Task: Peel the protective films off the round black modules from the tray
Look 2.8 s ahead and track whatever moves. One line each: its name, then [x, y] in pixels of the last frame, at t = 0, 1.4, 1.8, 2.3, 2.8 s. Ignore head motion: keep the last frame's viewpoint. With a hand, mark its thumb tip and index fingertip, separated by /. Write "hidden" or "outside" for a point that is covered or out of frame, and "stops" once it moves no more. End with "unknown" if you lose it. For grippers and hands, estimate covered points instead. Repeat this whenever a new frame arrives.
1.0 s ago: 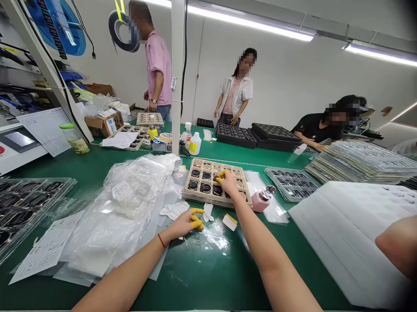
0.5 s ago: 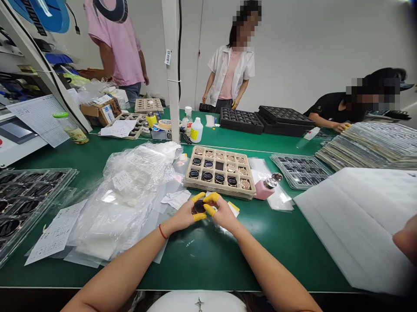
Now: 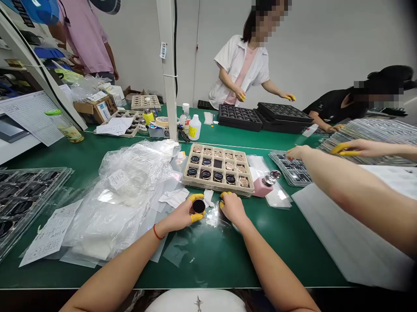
round black module: [199, 205] [198, 202] [195, 197] [191, 191] [191, 187]
small white wiping cloth: [208, 198] [212, 201] [216, 200] stops
blank clear backing sheet: [182, 242] [182, 242] [202, 244] [211, 243] [208, 217]
left hand: [204, 215]/[205, 198] [204, 210]/[202, 196] [197, 199]/[201, 194] [187, 187]/[204, 192] [189, 190]/[196, 186]
right hand: [223, 201]/[220, 198] [218, 191]/[216, 186] [213, 208]/[208, 197] [212, 214]/[209, 199] [222, 219]/[213, 219]

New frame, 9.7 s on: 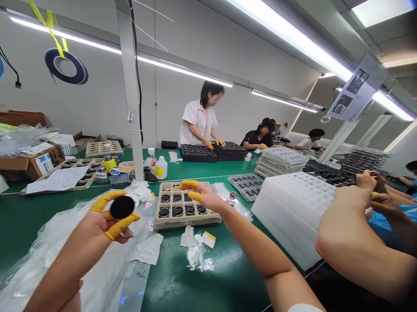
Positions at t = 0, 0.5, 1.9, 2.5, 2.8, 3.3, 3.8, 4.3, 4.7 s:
round black module: [122, 207] [141, 210] [170, 246] [165, 238] [164, 238] [175, 246] [179, 253] stops
clear sheet of printed films: [177, 192] [189, 275] [187, 288] [182, 287] [181, 288] [186, 300] [191, 298] [192, 300] [192, 302]
left hand: [145, 222]/[137, 202] [159, 215]/[143, 200] [176, 254]/[171, 236] [174, 241]/[168, 233] [172, 241]/[168, 233] [181, 252]/[176, 237] [185, 261]/[184, 243] stops
right hand: [187, 193]/[182, 184] [191, 228]/[191, 230] [192, 236]/[190, 232] [192, 240]/[189, 235] [190, 241]/[190, 237] [194, 227]/[195, 230] [181, 242]/[182, 247] stops

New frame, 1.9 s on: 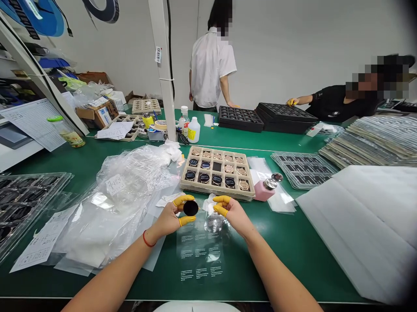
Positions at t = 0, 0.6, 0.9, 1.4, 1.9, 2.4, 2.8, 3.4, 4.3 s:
round black module: [190, 208] [186, 200] [185, 199] [195, 209] [198, 217] stops
clear sheet of printed films: [201, 250] [196, 246] [195, 247] [197, 258] [202, 261] [203, 262] stops
left hand: [194, 217]/[192, 199] [193, 206]/[191, 195] [192, 205]/[190, 195] [199, 218]/[197, 201] [203, 226]/[204, 210] stops
right hand: [214, 206]/[213, 201] [213, 210]/[211, 204] [211, 210]/[211, 206] [216, 200]/[217, 203] [200, 210]/[201, 214] [201, 210]/[202, 213] [201, 210]/[202, 212] [202, 211]/[202, 212] [206, 208]/[206, 206]

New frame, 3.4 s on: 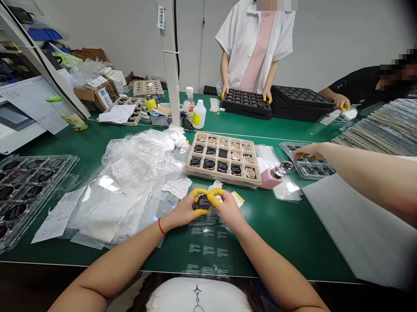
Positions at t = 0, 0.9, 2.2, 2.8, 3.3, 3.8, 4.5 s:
round black module: [204, 202] [205, 202] [202, 200] [198, 194] [200, 196] [200, 196] [202, 198]
left hand: [210, 211]/[210, 195] [210, 211]/[210, 195] [209, 210]/[209, 195] [203, 203]/[203, 188] [206, 204]/[206, 191] [204, 206]/[207, 191] [208, 208]/[207, 192]
right hand: [208, 196]/[208, 197] [212, 193]/[211, 192] [214, 198]/[204, 194] [211, 201]/[202, 199] [208, 204]/[199, 200] [207, 204]/[200, 202] [223, 188]/[221, 180]

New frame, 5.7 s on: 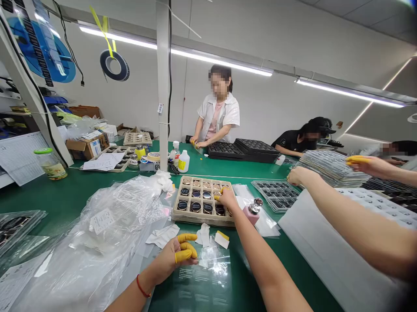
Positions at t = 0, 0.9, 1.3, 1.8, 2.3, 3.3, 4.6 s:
round black module: [218, 196] [190, 244] [192, 246] [191, 243] [190, 242] [189, 240] [194, 246]
small white wiping cloth: [203, 234] [203, 234] [202, 235] [193, 235] [188, 249] [208, 233] [204, 227]
right hand: [217, 196]/[220, 196] [203, 242]/[200, 244] [208, 233]/[207, 234] [193, 244]/[188, 245] [191, 248]/[187, 249] [212, 224]/[211, 218] [201, 237]/[202, 241]

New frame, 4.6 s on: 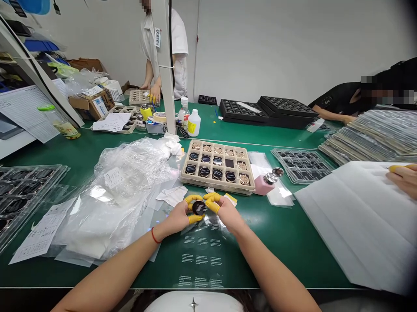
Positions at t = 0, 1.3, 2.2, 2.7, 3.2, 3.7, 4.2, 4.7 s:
round black module: [199, 208] [199, 209] [197, 207] [200, 211] [195, 204] [193, 201] [231, 169] [229, 162]
small white wiping cloth: [210, 192] [210, 192] [212, 197] [206, 198] [210, 197] [215, 199] stops
clear sheet of printed films: [201, 252] [202, 253] [196, 260] stops
left hand: [204, 217]/[203, 200] [203, 219]/[204, 201] [201, 218]/[203, 202] [206, 222]/[207, 204] [201, 215]/[199, 199] [199, 210]/[198, 195] stops
right hand: [206, 202]/[207, 204] [204, 205]/[203, 207] [202, 211]/[199, 210] [210, 203]/[206, 203] [207, 214]/[195, 214] [223, 195]/[222, 191] [228, 169]/[227, 164] [241, 163]/[240, 165]

